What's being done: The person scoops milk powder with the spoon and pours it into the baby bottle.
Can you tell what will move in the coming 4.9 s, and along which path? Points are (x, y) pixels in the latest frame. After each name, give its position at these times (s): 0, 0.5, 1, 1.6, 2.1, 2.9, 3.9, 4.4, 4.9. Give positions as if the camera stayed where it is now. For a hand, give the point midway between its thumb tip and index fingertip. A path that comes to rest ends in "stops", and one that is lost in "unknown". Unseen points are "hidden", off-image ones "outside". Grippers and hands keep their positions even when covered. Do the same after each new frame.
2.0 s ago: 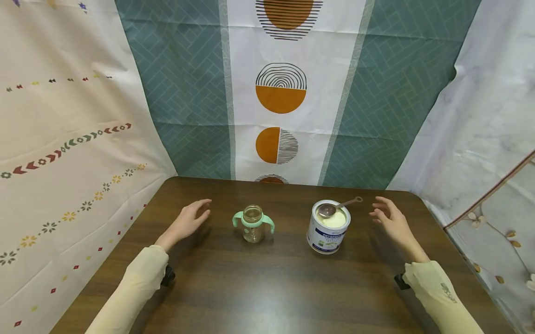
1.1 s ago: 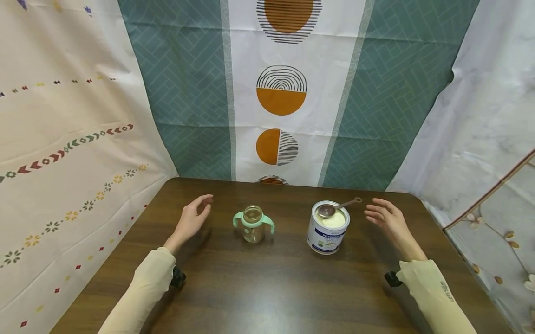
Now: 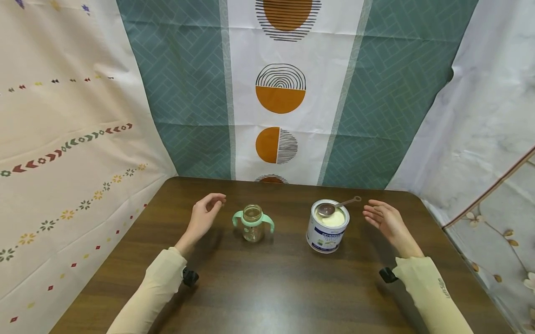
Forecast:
left hand: (221, 199) (226, 197) (234, 196) (252, 200) (270, 209) (280, 215) (291, 219) (295, 216) (299, 215)
right hand: (370, 205) (368, 201) (362, 200) (355, 199) (355, 192) (351, 186) (339, 192) (342, 192) (344, 195)

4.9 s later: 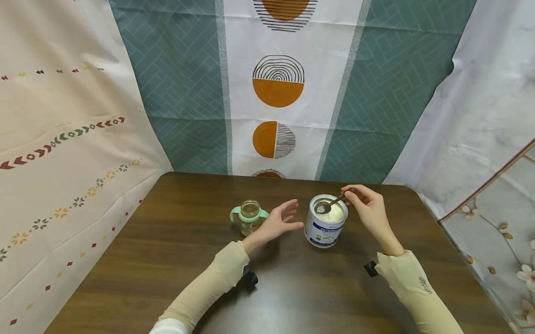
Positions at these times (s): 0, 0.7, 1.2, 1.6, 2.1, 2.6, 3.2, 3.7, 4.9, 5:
left hand: (297, 212) (309, 212) (316, 210) (317, 210) (319, 211) stops
right hand: (342, 192) (342, 197) (342, 198) (343, 197) (345, 194) (354, 194) (357, 197) stops

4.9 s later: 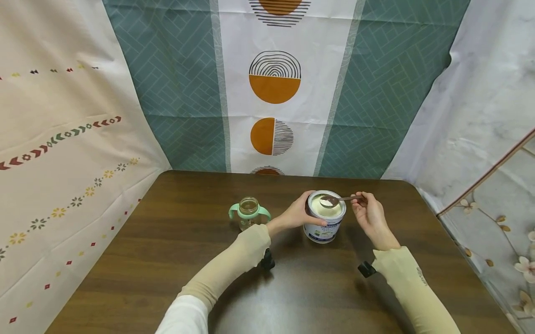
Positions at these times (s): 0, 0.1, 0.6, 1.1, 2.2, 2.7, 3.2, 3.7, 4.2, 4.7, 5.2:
brown translucent spoon: (341, 199) (341, 198) (341, 197) (340, 196) (334, 191) (328, 189) (323, 187) (320, 186) (317, 184) (312, 184) (307, 185)
left hand: (320, 207) (320, 207) (317, 206) (312, 204) (306, 201) (303, 197) (298, 195) (295, 193) (290, 192) (287, 193) (282, 192)
right hand: (358, 193) (358, 193) (358, 192) (358, 190) (351, 185) (347, 183) (342, 182) (339, 179) (336, 179) (332, 179) (325, 179)

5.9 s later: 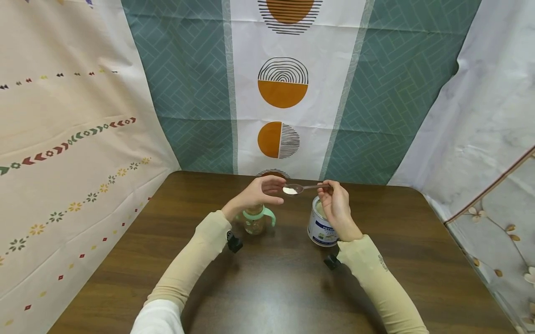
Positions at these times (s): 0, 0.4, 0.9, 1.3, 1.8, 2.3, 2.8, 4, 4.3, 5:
brown translucent spoon: (306, 187) (301, 187) (295, 188) (290, 189) (287, 190) (281, 190) (276, 194) (266, 198) stops
left hand: (281, 191) (276, 191) (271, 192) (268, 193) (265, 194) (261, 195) (259, 199) (261, 207) stops
right hand: (324, 182) (319, 181) (313, 181) (309, 182) (305, 183) (299, 183) (293, 187) (274, 192) (265, 198) (267, 205)

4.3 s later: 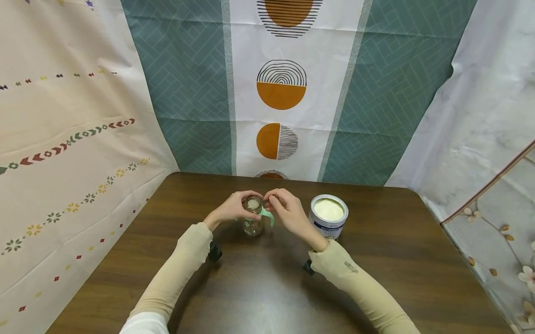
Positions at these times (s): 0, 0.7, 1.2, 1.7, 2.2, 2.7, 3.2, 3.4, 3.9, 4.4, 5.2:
brown translucent spoon: (262, 200) (262, 201) (265, 200) (269, 196) (271, 194) (274, 193) (281, 189) (283, 187) (288, 188) (293, 186) (302, 187)
left hand: (260, 208) (259, 207) (260, 207) (260, 205) (260, 204) (260, 201) (262, 196) (264, 195) (266, 193) (270, 191) (277, 193)
right hand: (264, 198) (265, 205) (273, 197) (283, 189) (288, 188) (294, 186) (301, 183) (304, 182) (308, 182) (313, 180) (322, 179)

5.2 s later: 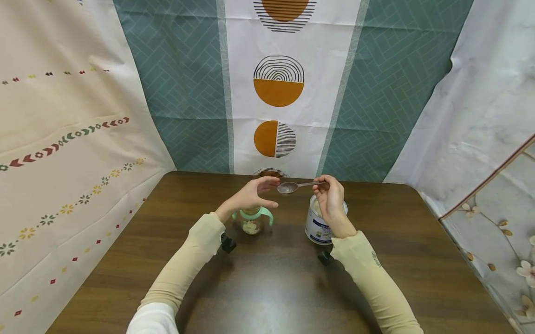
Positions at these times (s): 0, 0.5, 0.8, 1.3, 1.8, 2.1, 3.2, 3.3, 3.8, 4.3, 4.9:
brown translucent spoon: (300, 186) (305, 184) (310, 183) (316, 183) (320, 186) (323, 186) (337, 193) (338, 193) (342, 194) (340, 196) (338, 197)
left hand: (275, 192) (280, 192) (282, 191) (285, 193) (288, 194) (289, 194) (297, 198) (299, 199) (302, 201) (305, 203) (311, 205)
right hand: (320, 178) (325, 177) (330, 176) (336, 176) (340, 177) (343, 178) (356, 178) (357, 179) (358, 180) (353, 181) (341, 190)

